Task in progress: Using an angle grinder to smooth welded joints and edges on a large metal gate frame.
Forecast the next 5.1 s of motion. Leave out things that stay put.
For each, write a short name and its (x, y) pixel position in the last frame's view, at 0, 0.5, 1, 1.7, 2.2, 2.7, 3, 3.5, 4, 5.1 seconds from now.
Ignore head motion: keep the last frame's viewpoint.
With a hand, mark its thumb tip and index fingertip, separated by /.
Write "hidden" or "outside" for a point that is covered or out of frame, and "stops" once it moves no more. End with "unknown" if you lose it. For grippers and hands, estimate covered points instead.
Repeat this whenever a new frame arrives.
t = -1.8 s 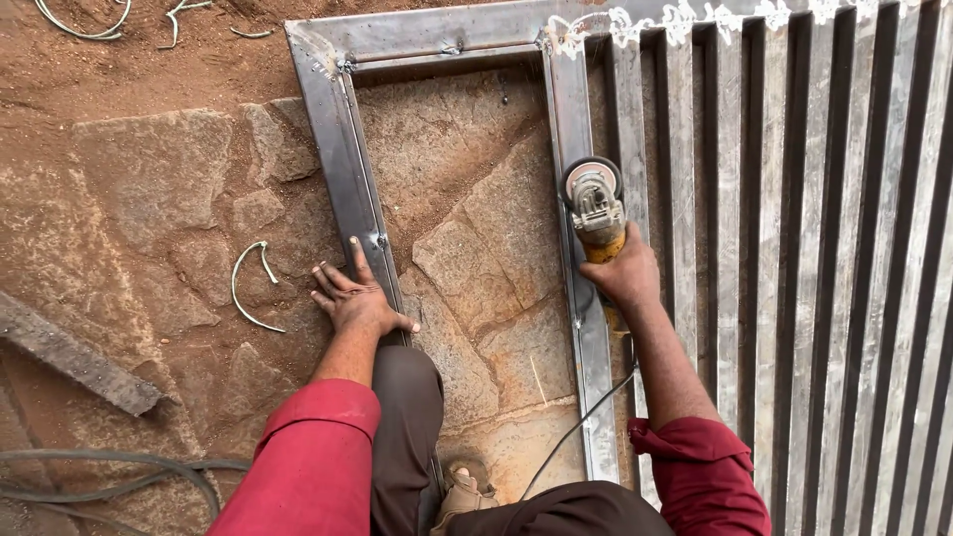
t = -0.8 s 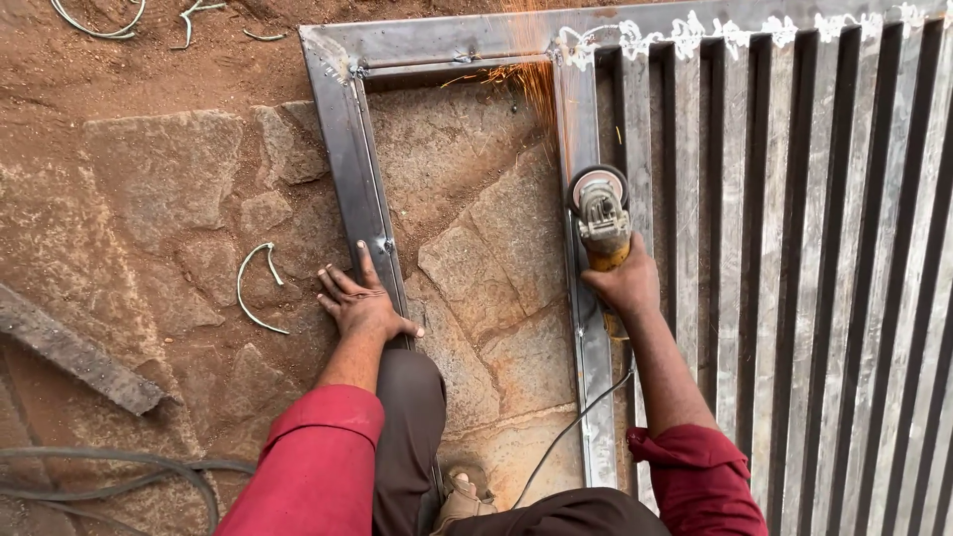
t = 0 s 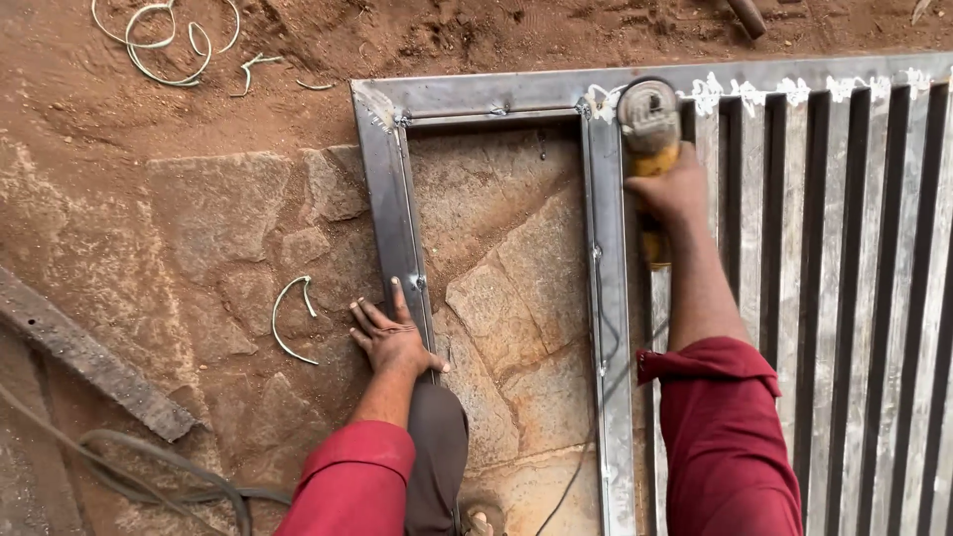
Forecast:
yellow angle grinder: (652, 161) (613, 150) (616, 148) (625, 147) (628, 152) (608, 145) (547, 147) (545, 148) (542, 140) (453, 150)
right hand: (625, 186)/(664, 155) (589, 163)/(627, 134) (587, 169)/(628, 143) (602, 171)/(637, 140) (604, 170)/(635, 137) (586, 172)/(617, 141) (531, 175)/(559, 141) (527, 179)/(559, 145) (523, 173)/(556, 137) (444, 187)/(465, 142)

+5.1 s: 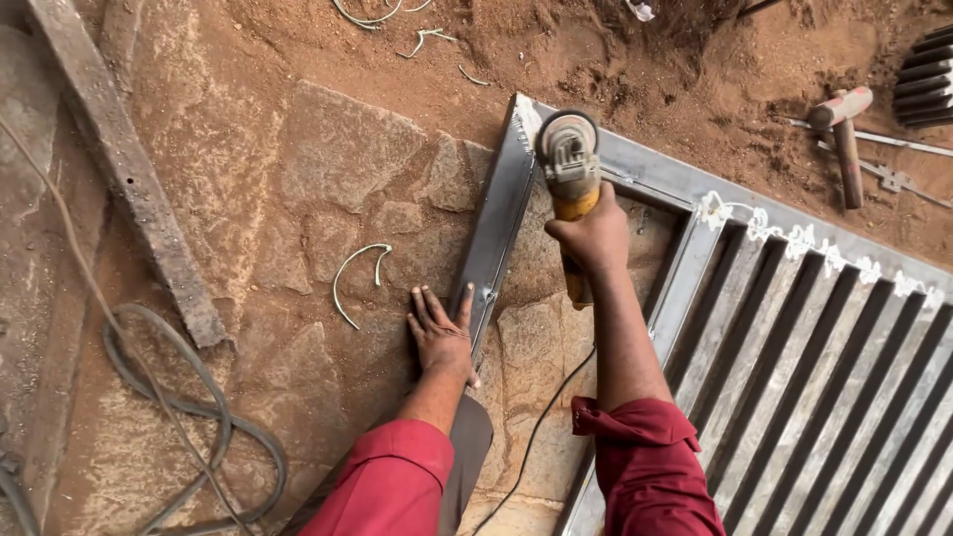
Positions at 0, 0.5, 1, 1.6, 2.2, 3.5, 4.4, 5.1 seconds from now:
yellow angle grinder: (575, 198) (566, 164) (551, 165) (554, 143) (558, 139) (562, 198) (542, 216) (577, 218)
left hand: (478, 385)/(462, 281) (478, 383)/(464, 279) (477, 380)/(465, 277) (474, 380)/(464, 276) (474, 380)/(465, 277) (476, 379)/(466, 278) (475, 380)/(465, 277) (468, 367)/(467, 278)
right hand: (551, 227)/(587, 196) (537, 193)/(574, 164) (532, 193)/(568, 157) (529, 169)/(567, 137) (531, 166)/(570, 136) (543, 225)/(579, 193) (523, 253)/(556, 214) (553, 245)/(588, 210)

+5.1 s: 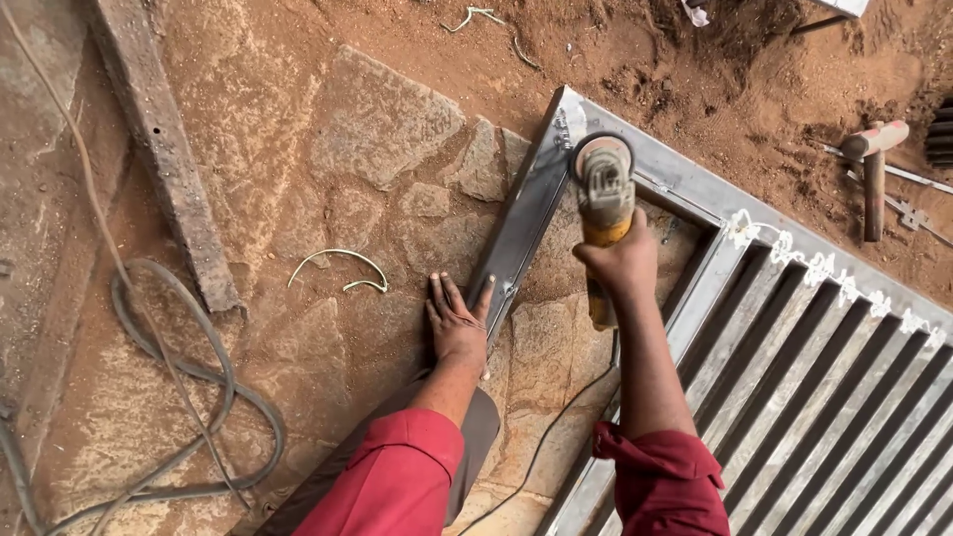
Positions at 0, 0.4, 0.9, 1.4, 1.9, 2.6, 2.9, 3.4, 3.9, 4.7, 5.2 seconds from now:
yellow angle grinder: (606, 223) (609, 204) (612, 183) (614, 190) (618, 186) (604, 189) (620, 191) (615, 193) (613, 199) (688, 254) (604, 166)
left hand: (475, 360)/(485, 271) (484, 372)/(485, 271) (475, 363)/(485, 272) (477, 359)/(485, 269) (480, 370)/(484, 269) (478, 364)/(484, 268) (483, 373)/(482, 268) (484, 373)/(483, 268) (485, 375)/(483, 271) stops
right hand: (578, 249)/(617, 217) (582, 230)/(620, 203) (578, 209)/(620, 183) (584, 216)/(625, 190) (587, 212)/(630, 188) (577, 216)/(620, 186) (587, 219)/(633, 191) (584, 221)/(630, 194) (583, 227)/(629, 198) (657, 246)/(699, 243) (578, 190)/(626, 172)

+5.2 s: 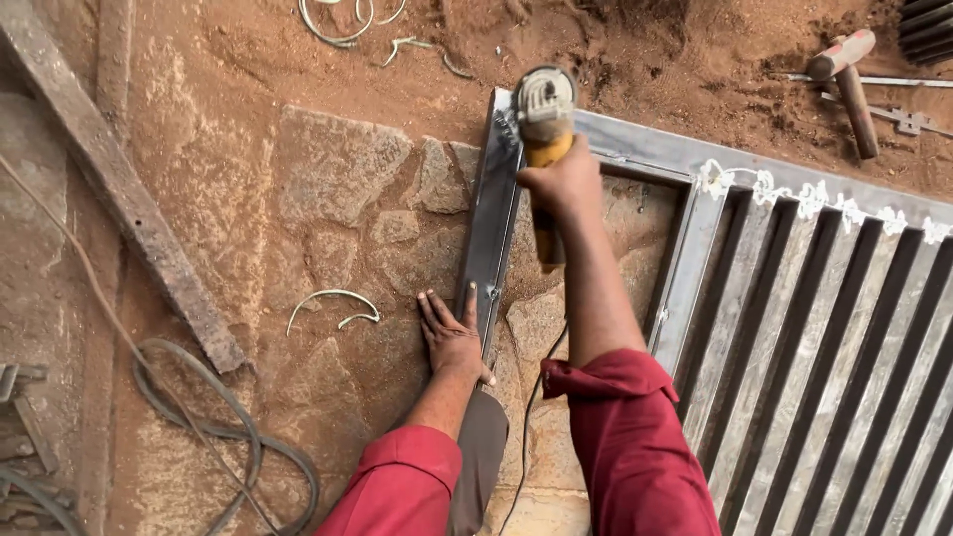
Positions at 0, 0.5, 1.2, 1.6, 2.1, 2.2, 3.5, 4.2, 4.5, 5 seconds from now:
yellow angle grinder: (548, 149) (568, 165) (723, 232) (724, 231) (701, 243) (686, 263) (521, 361) (520, 321) stops
left hand: (494, 384)/(465, 282) (494, 385)/(465, 283) (497, 383)/(465, 285) (496, 383)/(465, 284) (497, 386)/(466, 289) (496, 381)/(463, 284) (235, 279)/(139, 245) (238, 284)/(151, 250) stops
right hand: (528, 178)/(573, 148) (544, 191)/(585, 161) (694, 237)/(734, 223) (691, 242)/(743, 230) (674, 254)/(720, 244) (657, 272)/(696, 258) (501, 385)/(536, 350) (502, 348)/(531, 308) stops

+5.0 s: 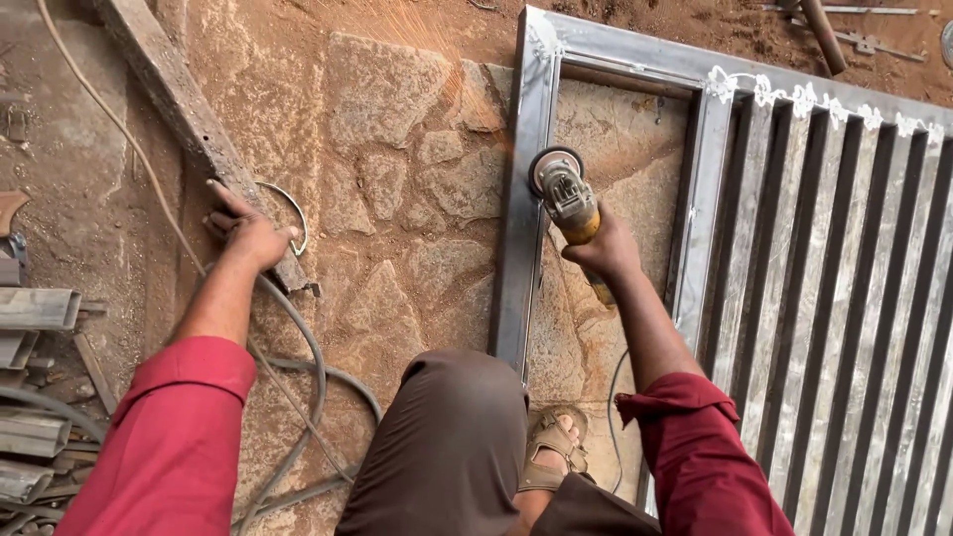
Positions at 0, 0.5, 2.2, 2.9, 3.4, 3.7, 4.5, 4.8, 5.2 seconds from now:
yellow angle grinder: (579, 222) (579, 217) (592, 228) outside outside outside outside stops
left hand: (291, 224)/(207, 183) (289, 227)/(208, 184) (278, 235)/(190, 189) (274, 208)/(222, 184) (284, 181)/(239, 160) (271, 161)/(222, 131) (266, 154)/(226, 141) (273, 157)/(237, 144) (274, 158)/(229, 141)
right hand: (568, 250)/(588, 210) (569, 251)/(593, 201) (583, 262)/(600, 221) outside unknown

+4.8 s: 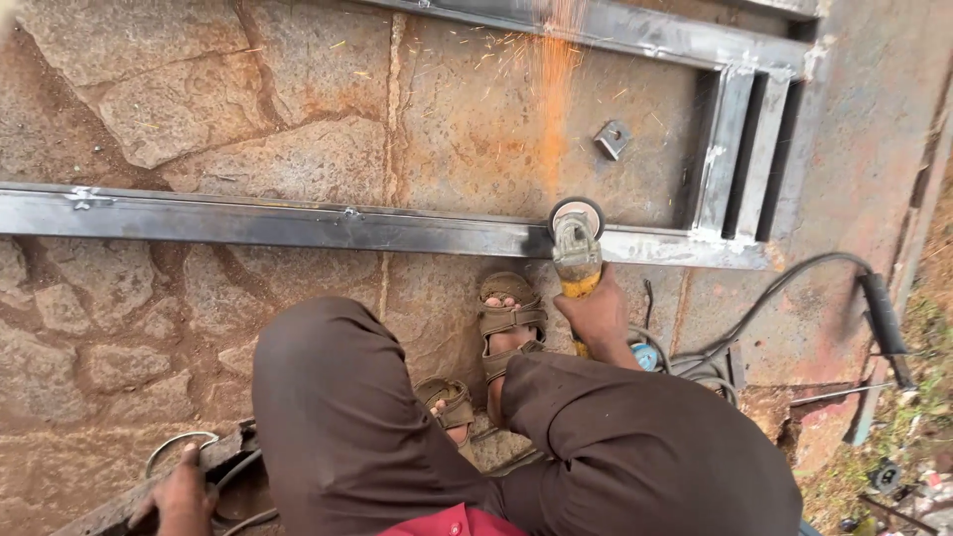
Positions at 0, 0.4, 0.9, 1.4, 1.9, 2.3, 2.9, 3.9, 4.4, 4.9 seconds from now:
yellow angle grinder: (579, 277) (579, 270) (580, 268) (539, 267) (408, 231) (437, 221) (431, 206) (421, 200) stops
left hand: (184, 441)/(184, 461) (186, 439)/(182, 468) (188, 440)/(161, 497) (200, 433)/(185, 477) (219, 418)/(167, 498) (224, 407)/(172, 487) (216, 406)/(164, 477) (209, 405)/(203, 430) (213, 404)/(171, 468) (208, 400)/(158, 471)
right hand: (558, 295)/(594, 267) (563, 294)/(600, 262) (562, 293)/(597, 262) (523, 293)/(554, 253) (408, 263)/(420, 208) (433, 255)/(439, 209) (431, 237)/(431, 197) (423, 234)/(425, 193) (417, 236)/(418, 197) (416, 238)/(419, 201)

